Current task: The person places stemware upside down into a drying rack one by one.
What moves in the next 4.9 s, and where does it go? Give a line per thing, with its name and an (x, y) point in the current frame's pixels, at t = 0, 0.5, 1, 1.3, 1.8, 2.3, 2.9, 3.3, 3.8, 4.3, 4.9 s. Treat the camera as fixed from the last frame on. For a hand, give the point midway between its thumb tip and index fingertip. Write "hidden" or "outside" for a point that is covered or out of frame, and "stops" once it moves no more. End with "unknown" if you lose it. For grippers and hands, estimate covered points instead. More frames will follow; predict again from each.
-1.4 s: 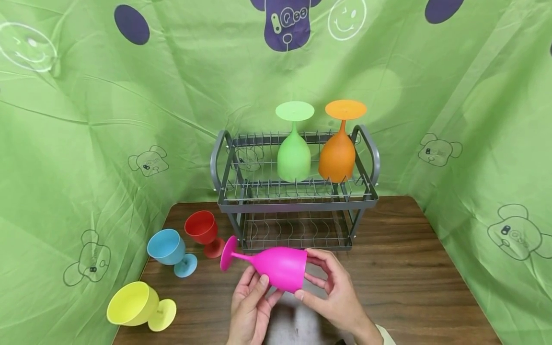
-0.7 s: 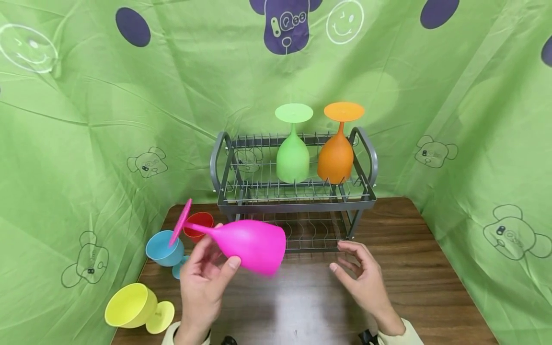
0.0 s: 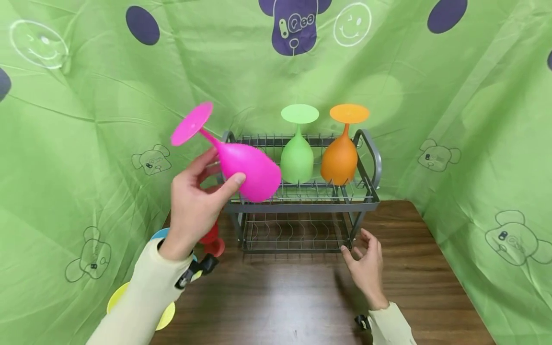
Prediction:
pink plastic wine glass: (243, 168) (253, 149) (257, 152) stops
left hand: (231, 160) (245, 137) (254, 143) (256, 146) (255, 147) (247, 147) (213, 171) (197, 204) (198, 230) stops

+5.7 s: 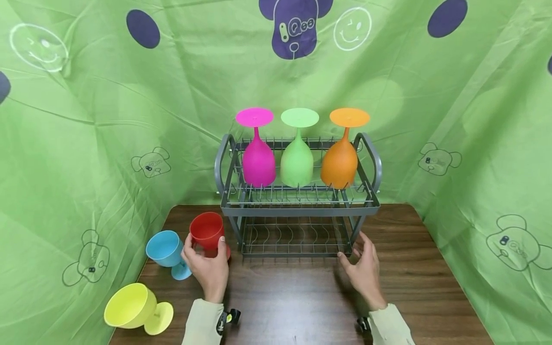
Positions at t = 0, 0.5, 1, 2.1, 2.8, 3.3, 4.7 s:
red plastic wine glass: (209, 235) (234, 254) (273, 279) (291, 290) (294, 272) (286, 273) (288, 259)
left hand: (203, 237) (230, 258) (274, 280) (302, 296) (278, 285) (274, 277) (279, 262)
right hand: (351, 245) (338, 252) (316, 278) (308, 292) (317, 279) (311, 281) (325, 267)

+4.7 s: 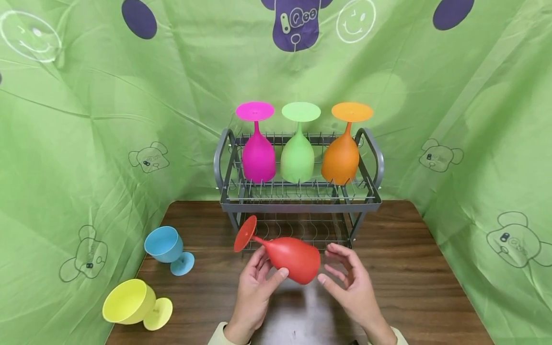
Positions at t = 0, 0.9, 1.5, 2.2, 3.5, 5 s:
red plastic wine glass: (289, 257) (306, 242) (318, 227) (323, 229) stops
left hand: (279, 259) (303, 242) (318, 225) (322, 227) (307, 232) (166, 252)
right hand: (325, 264) (349, 243) stops

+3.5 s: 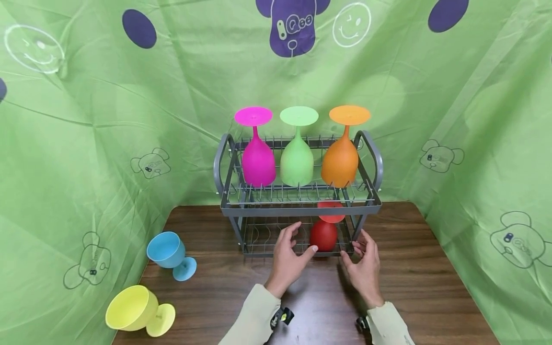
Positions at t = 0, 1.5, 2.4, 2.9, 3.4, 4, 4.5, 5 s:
blue plastic wine glass: (170, 255) (170, 255) (163, 249) (170, 247) (197, 253) (257, 270) (293, 292) (296, 291)
left hand: (308, 235) (168, 257) (156, 251) (163, 249) (190, 256) (253, 273) (297, 293) (304, 294)
right hand: (352, 244) (353, 244) (352, 244) (353, 245) (350, 249) (331, 263) (306, 294) (307, 292)

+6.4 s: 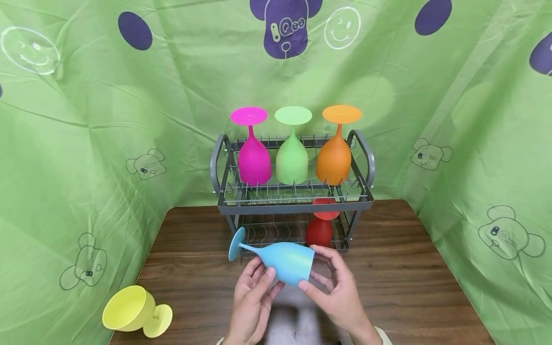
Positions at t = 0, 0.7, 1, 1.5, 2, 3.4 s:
blue plastic wine glass: (283, 261) (283, 260) (280, 254) (279, 243) (284, 229) (292, 230)
left hand: (269, 263) (274, 260) (272, 255) (277, 244) (283, 228) (291, 229)
right hand: (306, 267) (307, 267) (317, 260) (339, 247) (347, 238) (345, 238)

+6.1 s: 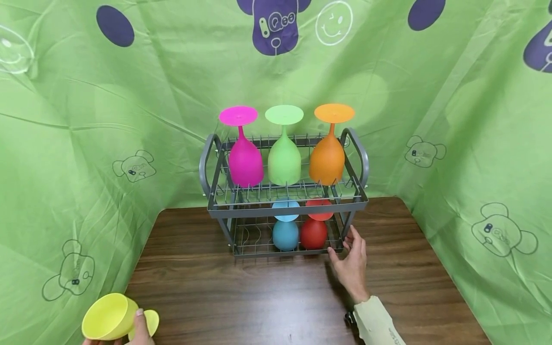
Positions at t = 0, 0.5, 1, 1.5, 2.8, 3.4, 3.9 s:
yellow plastic wine glass: (116, 318) (120, 314) (140, 292) (187, 277) (285, 290) (286, 277) (282, 271)
left hand: (108, 329) (111, 323) (133, 301) (182, 284) (287, 295) (273, 287) (265, 279)
right hand: (340, 240) (340, 240) (339, 242) (326, 250) (292, 287) (303, 278) (305, 272)

